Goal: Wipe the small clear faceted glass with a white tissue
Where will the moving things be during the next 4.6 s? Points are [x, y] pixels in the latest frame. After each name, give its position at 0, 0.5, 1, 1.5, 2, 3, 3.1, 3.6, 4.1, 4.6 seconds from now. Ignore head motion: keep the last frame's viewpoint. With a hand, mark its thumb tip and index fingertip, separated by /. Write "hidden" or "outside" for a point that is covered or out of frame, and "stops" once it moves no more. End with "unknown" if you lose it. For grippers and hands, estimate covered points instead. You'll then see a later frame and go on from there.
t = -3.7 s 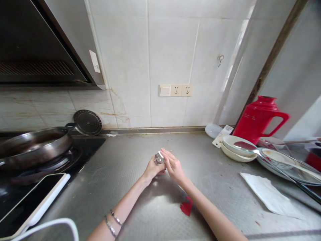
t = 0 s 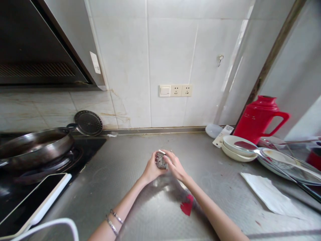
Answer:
small folded white tissue: [162, 153] [161, 154] [159, 157] [160, 157] [158, 159] [158, 158] [159, 156] [159, 157] [159, 157] [162, 150]
right hand: [164, 157]/[159, 152] [163, 160]/[159, 154] [162, 162]/[156, 155] [163, 163]/[157, 155] [162, 163]/[155, 158] [161, 167]/[156, 155] [162, 164]/[158, 153] [162, 165]/[156, 155] [162, 165]/[156, 155] [160, 163]/[160, 148]

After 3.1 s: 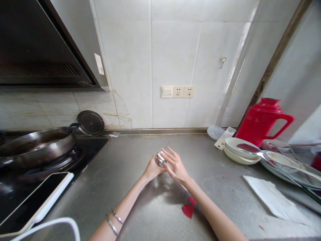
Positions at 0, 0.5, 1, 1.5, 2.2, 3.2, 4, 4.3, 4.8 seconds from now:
small folded white tissue: [161, 157] [161, 158] [161, 158] [164, 151] [165, 153] [163, 155] [162, 157] [160, 161] [160, 159]
right hand: [164, 165]/[160, 154] [164, 166]/[158, 156] [164, 166]/[158, 156] [162, 165]/[162, 149] [166, 155]/[161, 155] [164, 162]/[161, 153] [164, 163]/[160, 154] [163, 167]/[158, 157] [164, 166]/[158, 156]

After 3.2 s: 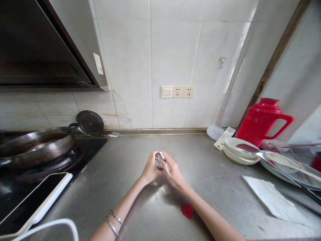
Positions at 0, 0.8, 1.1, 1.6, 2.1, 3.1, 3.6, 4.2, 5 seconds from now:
small folded white tissue: [162, 155] [162, 157] [160, 161] [159, 159] [160, 161] [160, 161] [159, 161] [164, 157] [164, 153]
left hand: [164, 169]/[160, 153] [164, 171]/[162, 154] [165, 170]/[162, 154] [166, 169]/[161, 154] [167, 170]/[162, 154] [168, 170]/[165, 156] [169, 170]/[165, 157] [168, 166]/[165, 156] [165, 161]/[164, 159]
right hand: [163, 163]/[160, 153] [164, 163]/[159, 154] [163, 167]/[157, 157] [163, 167]/[157, 156] [165, 165]/[158, 157] [164, 165]/[157, 160] [164, 165]/[157, 161] [166, 158]/[162, 155] [165, 162]/[162, 151]

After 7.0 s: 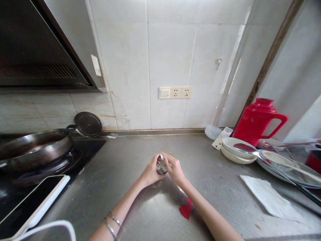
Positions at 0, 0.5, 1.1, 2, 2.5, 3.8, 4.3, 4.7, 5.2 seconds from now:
small clear faceted glass: [161, 165] [160, 164] [159, 162] stops
left hand: [164, 175]/[161, 155] [164, 173]/[161, 154] [164, 170]/[160, 154] [166, 167]/[159, 154] [165, 167]/[160, 156] [167, 169]/[162, 157] [164, 163]/[162, 159] [166, 170]/[162, 156] [164, 171]/[159, 156]
right hand: [164, 159]/[159, 154] [163, 159]/[158, 154] [161, 161]/[156, 154] [162, 160]/[158, 155] [161, 164]/[156, 159] [162, 160]/[158, 156] [162, 170]/[159, 151] [159, 170]/[159, 151] [158, 166]/[159, 152]

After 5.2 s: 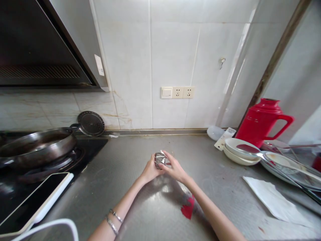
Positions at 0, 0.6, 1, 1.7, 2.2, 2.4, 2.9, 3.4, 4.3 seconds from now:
small folded white tissue: [162, 152] [163, 154] [159, 159] [163, 153] [162, 154] [158, 160] [157, 161] [160, 156] [164, 151]
left hand: [166, 171]/[161, 156] [167, 170]/[161, 156] [166, 170]/[164, 156] [167, 170]/[163, 154] [168, 168]/[163, 156] [165, 167]/[162, 156] [164, 167]/[162, 157] [166, 164]/[161, 157] [169, 168]/[164, 155]
right hand: [160, 165]/[161, 151] [164, 162]/[161, 151] [161, 168]/[157, 156] [167, 161]/[161, 152] [165, 164]/[161, 153] [162, 169]/[157, 157] [161, 170]/[155, 160] [164, 165]/[160, 154] [163, 159]/[162, 150]

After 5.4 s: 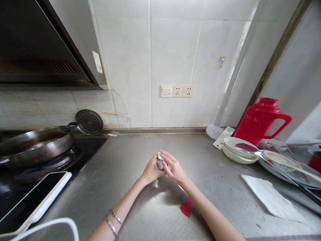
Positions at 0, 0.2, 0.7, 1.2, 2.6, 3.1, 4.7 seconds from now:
small folded white tissue: [160, 156] [162, 155] [163, 155] [162, 155] [159, 157] [159, 158] [166, 152]

